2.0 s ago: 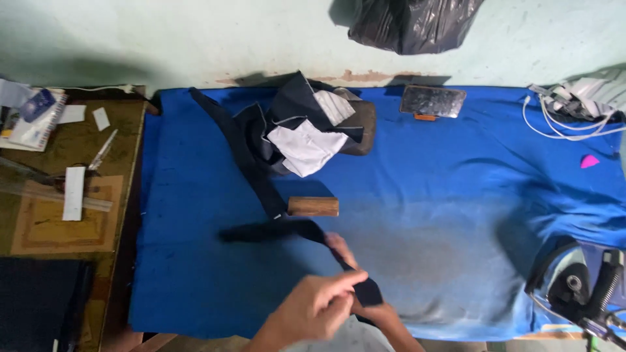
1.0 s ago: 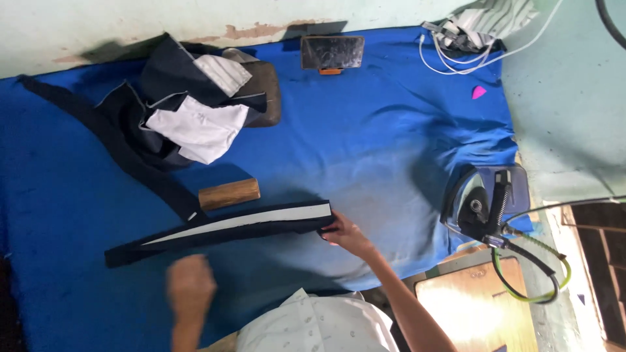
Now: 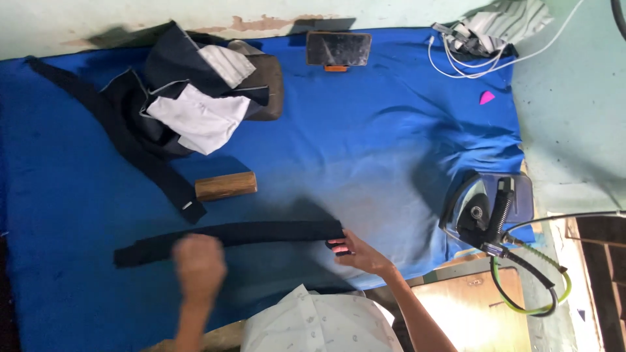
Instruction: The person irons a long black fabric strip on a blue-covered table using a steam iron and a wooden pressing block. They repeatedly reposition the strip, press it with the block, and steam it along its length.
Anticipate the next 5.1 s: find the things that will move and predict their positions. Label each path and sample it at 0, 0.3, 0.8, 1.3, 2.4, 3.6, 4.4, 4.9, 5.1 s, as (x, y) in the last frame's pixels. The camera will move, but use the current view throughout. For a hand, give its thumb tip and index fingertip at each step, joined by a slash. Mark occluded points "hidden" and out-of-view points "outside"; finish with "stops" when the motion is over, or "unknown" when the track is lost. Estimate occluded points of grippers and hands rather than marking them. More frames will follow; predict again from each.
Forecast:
steam iron: (481, 212) (481, 212) (481, 212) (482, 216) (369, 246) (322, 237) (316, 225) stops
left hand: (209, 246)/(206, 240) (314, 260)/(317, 254) (338, 239)/(328, 242) (344, 232)/(327, 240) (328, 228)/(322, 234) (148, 255)/(146, 265) (150, 270)/(150, 289) (153, 273)/(151, 283) (152, 275)/(153, 284)
right hand: (336, 259)/(335, 238) (336, 239)/(342, 242) (355, 237)/(371, 252) (497, 194)/(528, 203) (352, 271)/(367, 257) (301, 264)/(325, 247) (290, 235)/(318, 228) (326, 252)/(312, 208) (324, 254)/(311, 210)

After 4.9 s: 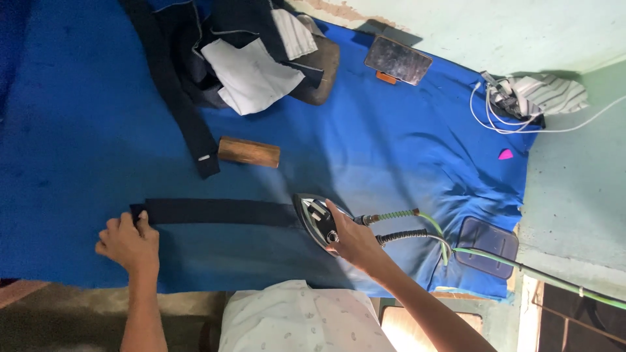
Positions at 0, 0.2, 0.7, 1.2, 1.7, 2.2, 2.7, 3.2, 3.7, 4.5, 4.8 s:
long black fabric strip: (235, 211) (236, 212) (242, 213) (238, 217) (231, 219) (233, 219) (208, 221) (189, 224) (239, 221) (240, 220) (234, 222)
steam iron: (324, 223) (321, 223) (315, 236) (301, 214) (277, 221) (265, 232) (243, 213) (232, 219) (323, 221) (303, 213) (288, 229)
left hand: (141, 214)/(136, 223) (140, 215)/(137, 225) (137, 214)/(138, 232) (134, 223)/(134, 242) (134, 227)/(136, 246) (134, 236)/(133, 246) (137, 232)/(133, 247) (136, 232)/(134, 246) (134, 235)/(134, 249) (135, 238)/(136, 259) (137, 239)/(135, 255)
right hand: (329, 248)/(328, 201) (327, 248)/(327, 203) (302, 266)/(322, 247) (314, 228)/(286, 222) (258, 249)/(285, 228) (250, 272)/(271, 241) (214, 243)/(246, 218) (196, 247)/(232, 231) (309, 219)/(330, 227) (285, 248)/(306, 228) (263, 262)/(289, 240)

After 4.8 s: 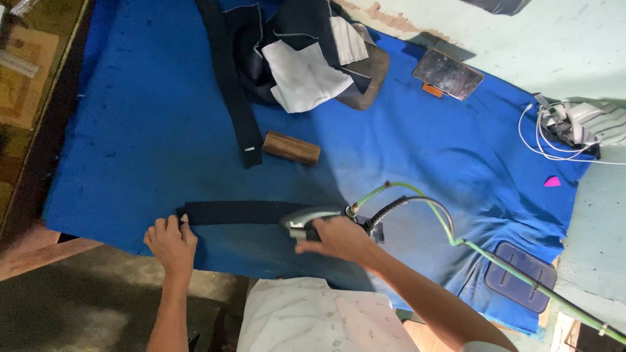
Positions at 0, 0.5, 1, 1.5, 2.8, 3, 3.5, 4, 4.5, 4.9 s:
long black fabric strip: (269, 213) (257, 212) (276, 212) (281, 214) (305, 217) (305, 217) (305, 217) (305, 217) (305, 204) (309, 205)
steam iron: (323, 225) (302, 216) (330, 236) (384, 226) (406, 243) (447, 272) (509, 291) stops
wooden pressing block: (291, 149) (291, 149) (291, 149) (291, 149) (348, 236) (358, 237) (372, 242) (375, 186) stops
left hand: (184, 215)/(180, 230) (185, 217)/(181, 233) (183, 215)/(181, 234) (184, 217)/(162, 216) (366, 251)/(380, 237) (380, 251)/(393, 235) (388, 254)/(409, 250) (313, 222)/(303, 201) (289, 208)/(284, 181) (335, 233)/(344, 218)
right hand: (297, 252)/(322, 236) (274, 238)/(297, 218) (307, 262)/(326, 244) (373, 214)/(389, 232) (398, 233)/(410, 242) (463, 244)/(453, 258) (535, 271)/(518, 295) (403, 257)/(404, 245) (366, 256)/(382, 250) (368, 253)/(376, 239)

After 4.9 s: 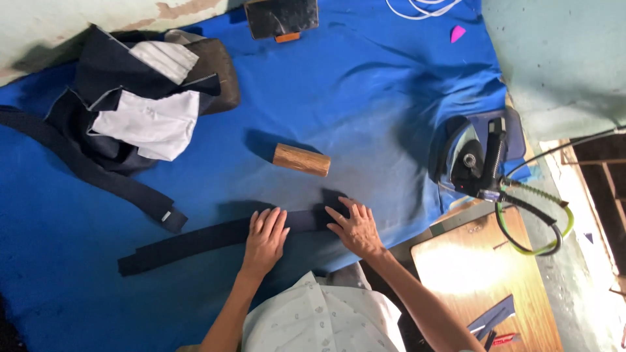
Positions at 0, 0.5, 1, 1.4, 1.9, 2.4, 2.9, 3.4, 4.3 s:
steam iron: (475, 161) (475, 161) (475, 161) (475, 161) (475, 161) (475, 161) (475, 161) (472, 163) (361, 221)
left hand: (288, 230)/(285, 212) (287, 226)/(289, 220) (288, 220)/(278, 225) (288, 219)/(278, 226) (293, 222)/(296, 216) (321, 218)/(300, 221) (324, 218)/(297, 217) (324, 216)/(297, 222) (321, 219)/(294, 210)
right hand: (328, 224)/(326, 207) (334, 217)/(337, 214) (335, 217)/(345, 216) (337, 217)/(348, 218) (336, 216)/(349, 219) (336, 214)/(353, 217) (371, 181)/(385, 175) (475, 127)/(473, 148) (358, 248)/(357, 236)

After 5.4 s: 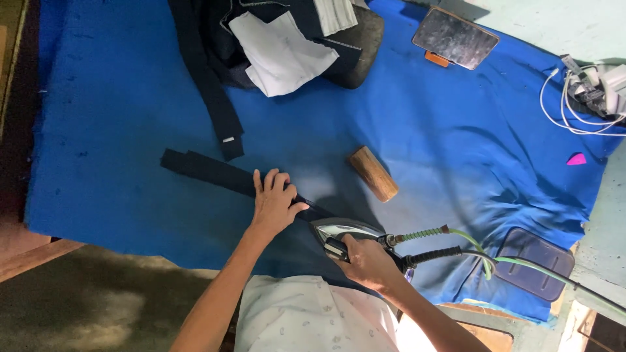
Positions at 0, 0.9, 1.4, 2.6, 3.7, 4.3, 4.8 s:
long black fabric strip: (269, 191) (260, 166) (259, 172) (223, 153) (211, 147) (205, 142) (224, 128)
steam iron: (352, 244) (333, 231) (332, 231) (307, 218) (299, 212) (291, 205) (298, 205)
left hand: (306, 206)/(290, 200) (293, 191)/(277, 191) (274, 192)/(267, 195) (257, 186)/(239, 183) (248, 178)/(232, 177) (247, 178)/(231, 176) (345, 167)/(353, 150)
right hand: (332, 259)/(347, 251) (310, 250)/(326, 239) (308, 247)/(325, 241) (286, 237)/(299, 224) (265, 233)/(289, 223) (257, 216)/(283, 210) (253, 210)/(283, 203)

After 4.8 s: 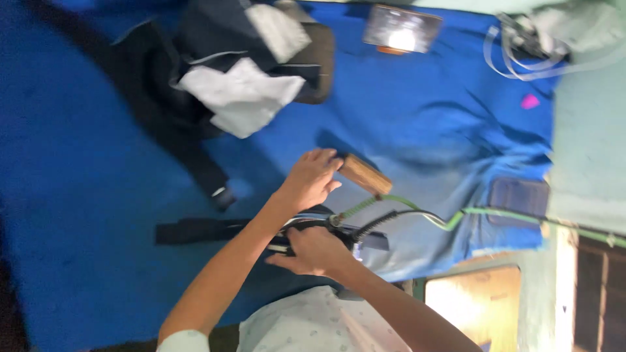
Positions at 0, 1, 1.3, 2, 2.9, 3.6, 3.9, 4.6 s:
long black fabric strip: (245, 229) (245, 229) (245, 229) (245, 229) (154, 256) (115, 254) (101, 255) (93, 252)
steam iron: (308, 236) (311, 215) (323, 200) (383, 223) (287, 245) (252, 251) (242, 249) (243, 250)
wooden pressing block: (365, 175) (246, 244) (302, 241) (279, 180) stops
left hand: (338, 182)/(339, 163) (253, 260)/(252, 231) (301, 252)/(312, 231) (253, 219)/(246, 205) (222, 229)/(216, 233) (199, 232)/(194, 236) (198, 232)/(188, 236) (191, 230)/(187, 236)
right hand: (270, 259)/(293, 238) (276, 225)/(302, 218) (288, 201)/(310, 201) (356, 219)/(372, 217) (262, 282)/(283, 252) (228, 299)/(256, 271) (214, 293)/(244, 268) (216, 296)/(244, 270)

